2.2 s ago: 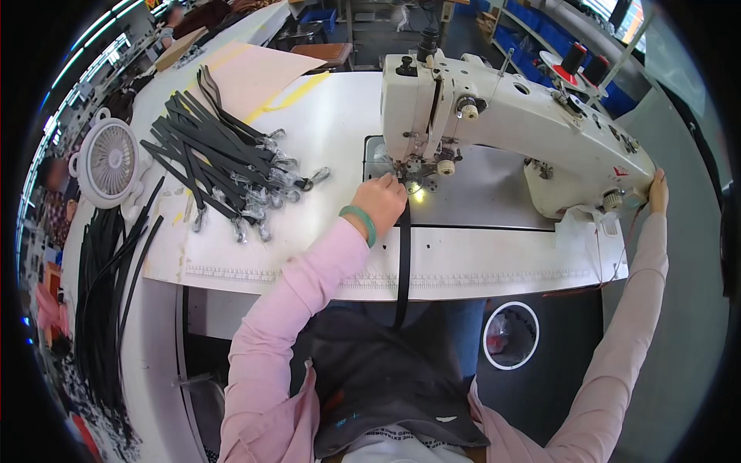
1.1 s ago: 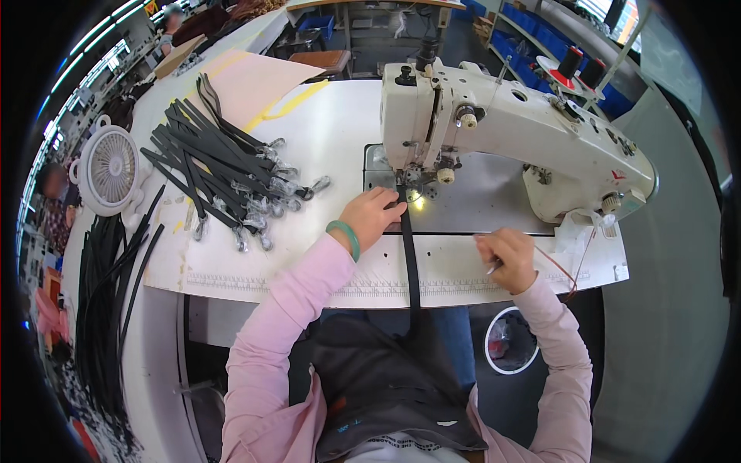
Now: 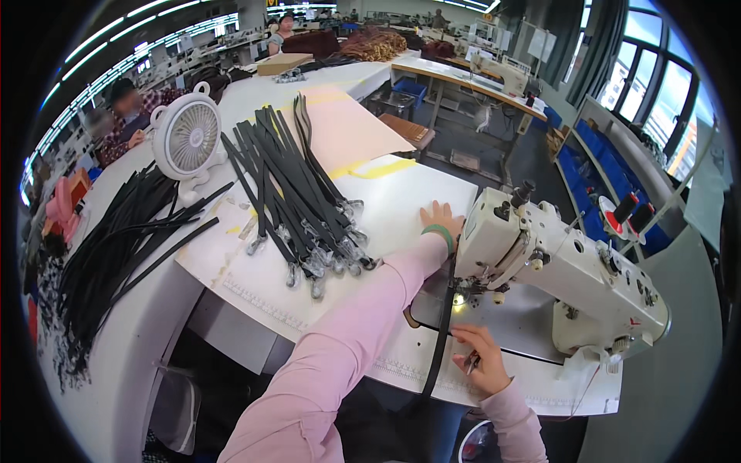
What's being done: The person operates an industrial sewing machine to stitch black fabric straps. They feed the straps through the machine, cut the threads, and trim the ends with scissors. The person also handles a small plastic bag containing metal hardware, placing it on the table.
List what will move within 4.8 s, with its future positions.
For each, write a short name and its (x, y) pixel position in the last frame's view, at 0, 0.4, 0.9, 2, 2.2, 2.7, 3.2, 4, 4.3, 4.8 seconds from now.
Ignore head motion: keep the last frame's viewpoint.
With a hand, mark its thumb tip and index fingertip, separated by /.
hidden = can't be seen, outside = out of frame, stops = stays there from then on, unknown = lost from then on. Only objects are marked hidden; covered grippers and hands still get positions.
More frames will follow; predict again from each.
black strap with metal clasp: (442, 336) (442, 336) (435, 368) (434, 371) (433, 371) (434, 379) (440, 353) (444, 346) (447, 333) (450, 326)
black strap with metal clasp: hidden (440, 202) (420, 231) (308, 157) (208, 160) hidden hidden hidden hidden hidden
small metal thread scissors: (471, 362) (485, 357) (429, 282) hidden hidden hidden (440, 371) stops
left hand: (456, 231)/(449, 215) (439, 224)/(431, 208) (405, 303)/(412, 270) (234, 186)/(242, 177) (102, 217)/(109, 205) (162, 224)/(173, 210) (424, 322)/(435, 310) (432, 322)/(442, 301) (425, 324)/(438, 300) (426, 322)/(440, 300)
right hand: (452, 358)/(453, 335) (469, 349)/(472, 339) (442, 300)/(443, 292) (444, 350)/(440, 343) (444, 351)/(439, 342) (448, 354)/(444, 347) (437, 363)/(433, 353) stops

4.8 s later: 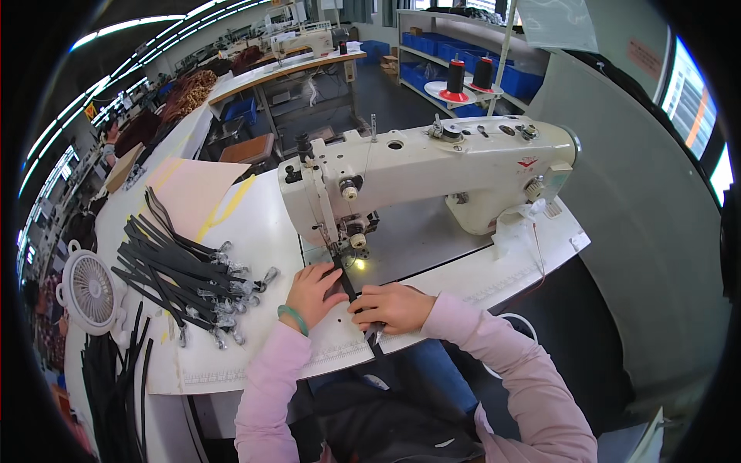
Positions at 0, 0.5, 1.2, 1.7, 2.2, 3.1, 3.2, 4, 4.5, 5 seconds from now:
black strap with metal clasp: (350, 289) (350, 289) (348, 285) (345, 273) (340, 264) (331, 245) (328, 247) (333, 245) (279, 211) (270, 224)
small metal thread scissors: (375, 332) (375, 330) (382, 329) (378, 316) (373, 292) (573, 152) (573, 144) (584, 179) (579, 185) (582, 186)
sewing machine handwheel: (574, 147) (574, 147) (574, 147) (574, 147) (574, 147) (560, 144) (557, 141) (578, 140) stops
left hand: (342, 298)/(338, 272) (344, 299)/(339, 271) (347, 298)/(341, 270) (347, 294)/(342, 273) (333, 284)/(339, 277) (322, 249)/(326, 247) (320, 250)/(324, 248) (328, 245)/(332, 239) (324, 260)/(318, 257) (332, 262)/(330, 258)
right hand: (369, 327)/(363, 323) (372, 326)/(364, 321) (373, 323)/(363, 318) (374, 306)/(362, 302) (371, 286)/(358, 280) (560, 139)/(554, 133) (563, 130)/(561, 125) (579, 138)/(578, 147) (582, 147)/(578, 150) (581, 146)/(579, 149)

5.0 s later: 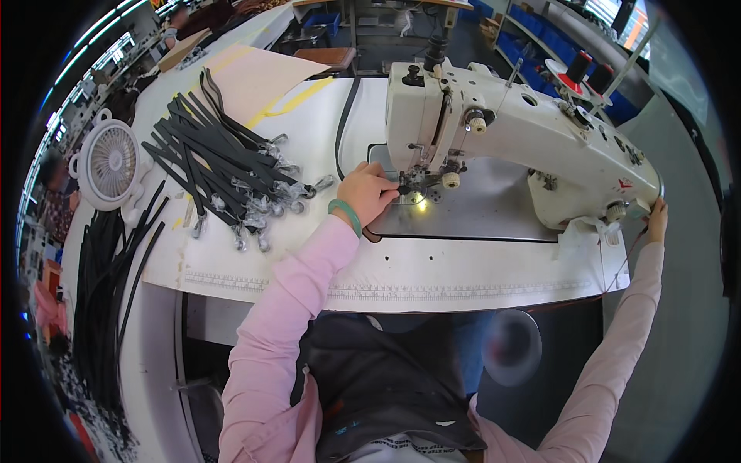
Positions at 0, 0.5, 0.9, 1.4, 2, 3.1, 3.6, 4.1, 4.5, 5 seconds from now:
black strap with metal clasp: (342, 130) (337, 129) (337, 127) (342, 121) (337, 126) (336, 130) (313, 168) (361, 186) (354, 259) (394, 335)
small metal thread scissors: (643, 231) (645, 219) hidden hidden hidden hidden hidden hidden (462, 267) (423, 277)
left hand: (395, 193)/(394, 187) (393, 194)/(394, 187) (391, 193)/(390, 188) (392, 190)/(391, 186) (391, 188)/(390, 185) (392, 188)/(388, 181) (406, 236)/(405, 229) (419, 257)/(408, 252) (432, 322)/(417, 318) (413, 368)/(412, 360)
right hand: (658, 195)/(653, 196) (648, 207)/(643, 202) (654, 200)/(649, 197) (655, 204)/(649, 202) (661, 183)/(660, 183) (654, 199)/(647, 198) (647, 208)/(642, 205) (592, 228)/(583, 227) (455, 261)/(449, 252) (419, 271)/(409, 261)

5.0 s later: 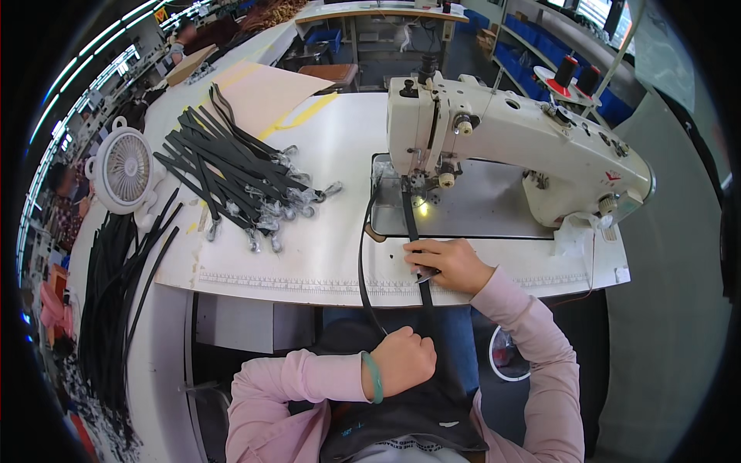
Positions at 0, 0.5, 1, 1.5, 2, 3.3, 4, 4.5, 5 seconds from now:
black strap with metal clasp: (399, 330) (429, 324) (427, 295) (420, 287) (418, 247) (412, 217) (408, 198) (411, 222) (411, 222)
left hand: (418, 362)/(417, 354) (414, 383)/(421, 367) (403, 352)/(393, 343) (402, 248)/(409, 227) (408, 236)/(408, 215) stops
right hand: (422, 269)/(412, 259) (422, 269)/(415, 260) (424, 282)/(419, 275) (422, 279)/(416, 271) (427, 268)/(417, 261) (428, 272)/(417, 265) stops

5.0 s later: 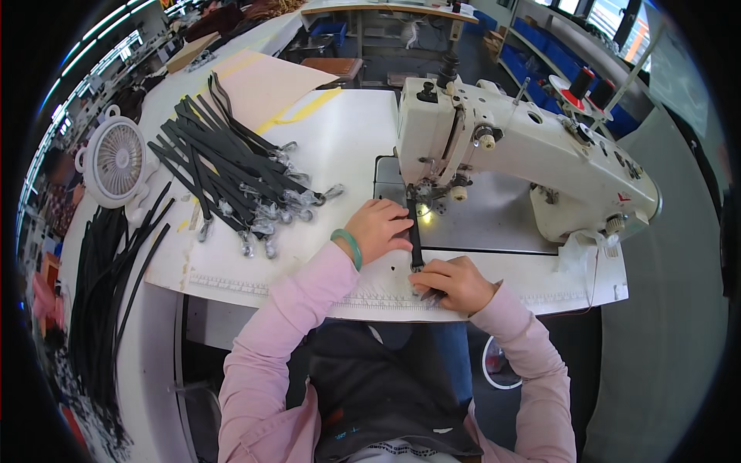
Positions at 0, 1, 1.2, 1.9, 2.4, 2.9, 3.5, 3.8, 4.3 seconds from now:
black strap with metal clasp: (415, 231) (412, 204) (411, 201) (419, 195) stops
small metal thread scissors: (432, 296) (473, 288) (491, 284) (604, 251) (637, 238) (632, 242) (632, 244) (632, 239) (631, 246)
sewing machine handwheel: (659, 201) (659, 201) (659, 201) (671, 213) (656, 201) (658, 203) (660, 205) (655, 201) (661, 208)
left hand: (406, 248)/(409, 223) (409, 234)/(414, 220) (405, 228)/(412, 215) (410, 221)/(419, 211) (399, 220)/(409, 209) (403, 218)/(412, 209) (405, 214)/(409, 209) (401, 215)/(405, 210) (405, 217)/(408, 216)
right hand: (432, 294)/(417, 283) (476, 284)/(469, 271) (491, 280)/(487, 266) (676, 199)/(676, 198) (661, 205)/(657, 205) (656, 215)/(645, 212) (658, 217)/(651, 214) (655, 211)/(647, 209) (653, 220)/(646, 219)

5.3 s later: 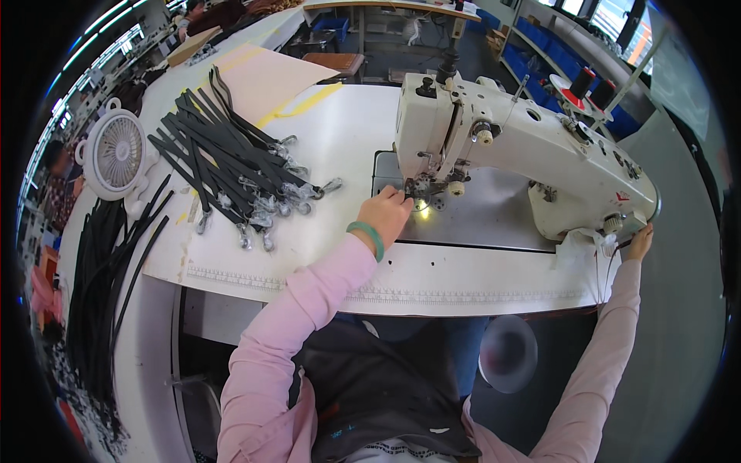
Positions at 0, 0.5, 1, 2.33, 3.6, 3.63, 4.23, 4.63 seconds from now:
black strap with metal clasp: (409, 189) (386, 162) (383, 128) (390, 124) hidden hidden hidden hidden
black strap with metal clasp: hidden hidden hidden (402, 289) (398, 274) (398, 274) (406, 279) (411, 282)
left hand: (399, 211)/(404, 207) (374, 191)/(381, 183) (373, 182)/(375, 174) (378, 250)/(389, 217) (402, 219)/(406, 202) (402, 219)/(407, 202) (403, 226)/(410, 209) (401, 227)/(410, 205)
right hand: (648, 221)/(643, 218) (656, 191)/(655, 194) (652, 224)/(647, 220) (416, 355)/(412, 360) (654, 179)/(653, 184) (654, 178)/(653, 184) (650, 175)/(648, 182) (649, 218)/(646, 216)

